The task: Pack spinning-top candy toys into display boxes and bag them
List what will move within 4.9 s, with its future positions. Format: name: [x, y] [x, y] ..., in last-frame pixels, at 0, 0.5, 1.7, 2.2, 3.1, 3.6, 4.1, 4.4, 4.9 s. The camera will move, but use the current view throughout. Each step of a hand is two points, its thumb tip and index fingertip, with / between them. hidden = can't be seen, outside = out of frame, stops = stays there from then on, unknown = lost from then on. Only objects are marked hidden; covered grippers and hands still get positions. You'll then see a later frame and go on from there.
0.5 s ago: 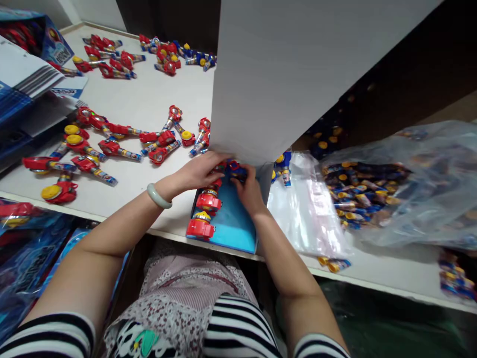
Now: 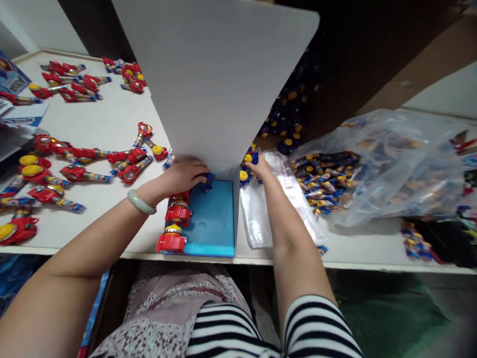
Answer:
blue spinning-top candy toy: [251, 159] [231, 185] [219, 181] [226, 179] stops
blue spinning-top candy toy: [244, 177] [244, 177] [244, 177] [245, 172] [191, 198] [221, 196] [248, 202] [244, 204] [216, 214]
blue spinning-top candy toy: hidden hidden hidden hidden hidden hidden [246, 144] [247, 144] [263, 174]
left hand: [206, 176]/[210, 173] [245, 174]/[246, 151] [207, 179]/[214, 175] [222, 174]/[224, 171] [196, 182]/[203, 176] [206, 194]/[211, 190] [208, 200]/[212, 189] [209, 199]/[213, 189] [243, 203]/[237, 194]
right hand: [249, 161]/[256, 151] [227, 185]/[233, 155] [221, 187]/[218, 170] [239, 186]/[236, 171] [212, 198]/[208, 178] [248, 175]/[244, 170] [236, 155]/[241, 139] [233, 157]/[238, 147] [247, 186]/[285, 151]

